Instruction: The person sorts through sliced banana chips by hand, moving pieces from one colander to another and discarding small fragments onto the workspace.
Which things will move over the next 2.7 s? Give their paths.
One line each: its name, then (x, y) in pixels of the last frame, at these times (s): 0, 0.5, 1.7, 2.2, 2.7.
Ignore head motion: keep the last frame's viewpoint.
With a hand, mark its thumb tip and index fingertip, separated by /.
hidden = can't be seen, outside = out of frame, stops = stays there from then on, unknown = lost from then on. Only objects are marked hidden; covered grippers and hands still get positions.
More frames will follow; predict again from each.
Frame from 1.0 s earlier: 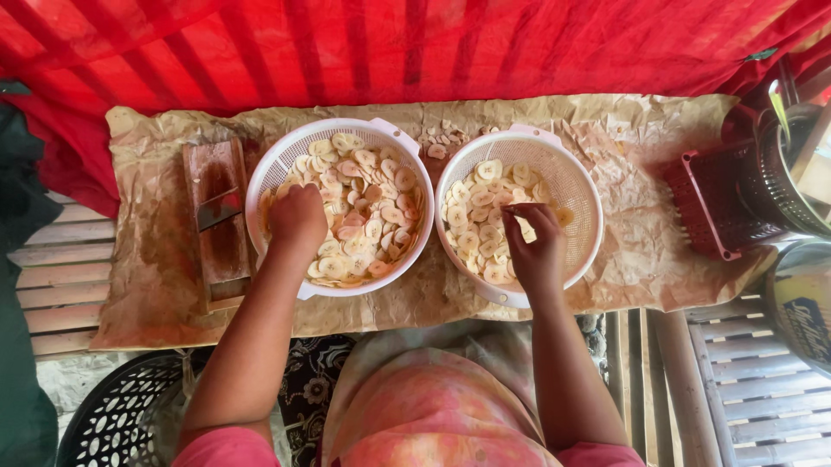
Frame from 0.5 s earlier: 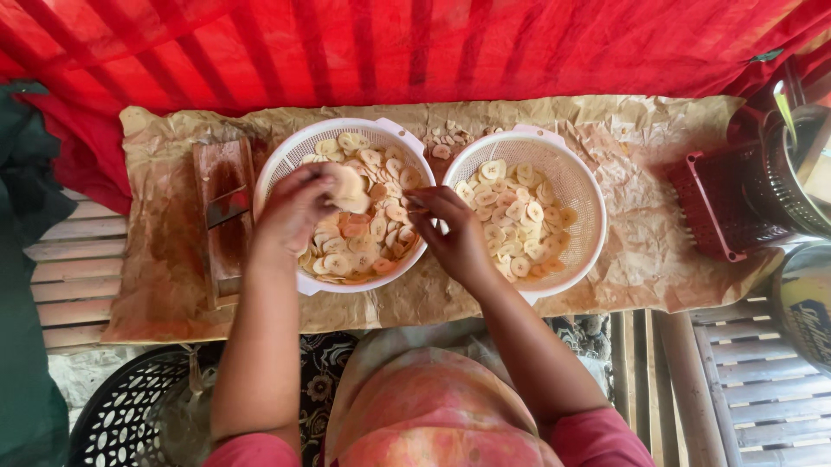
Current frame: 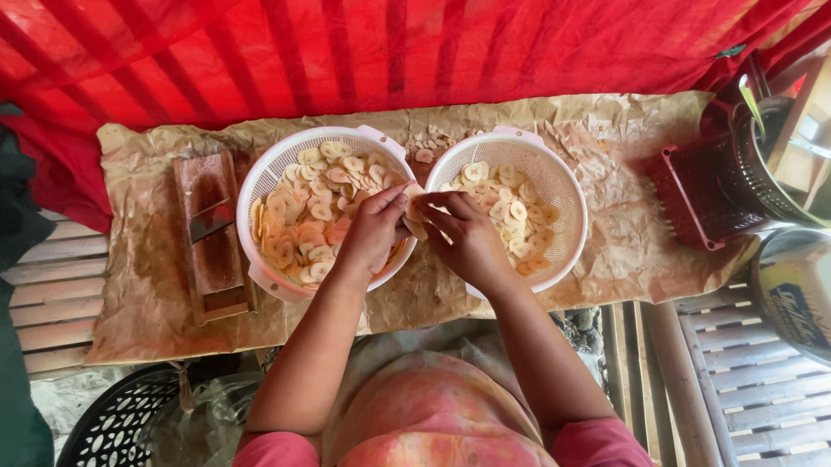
clump of banana slices: (414, 208) (435, 229) (442, 202) (451, 202) (454, 202)
left hand: (403, 195)/(417, 183) (437, 227)/(450, 205) (437, 211)/(439, 189) (448, 216)/(450, 187) (441, 220)/(444, 194)
right hand: (432, 223)/(420, 203) (442, 223)/(437, 202) (465, 194)/(463, 191) (447, 202)/(462, 178) (474, 200)/(474, 183)

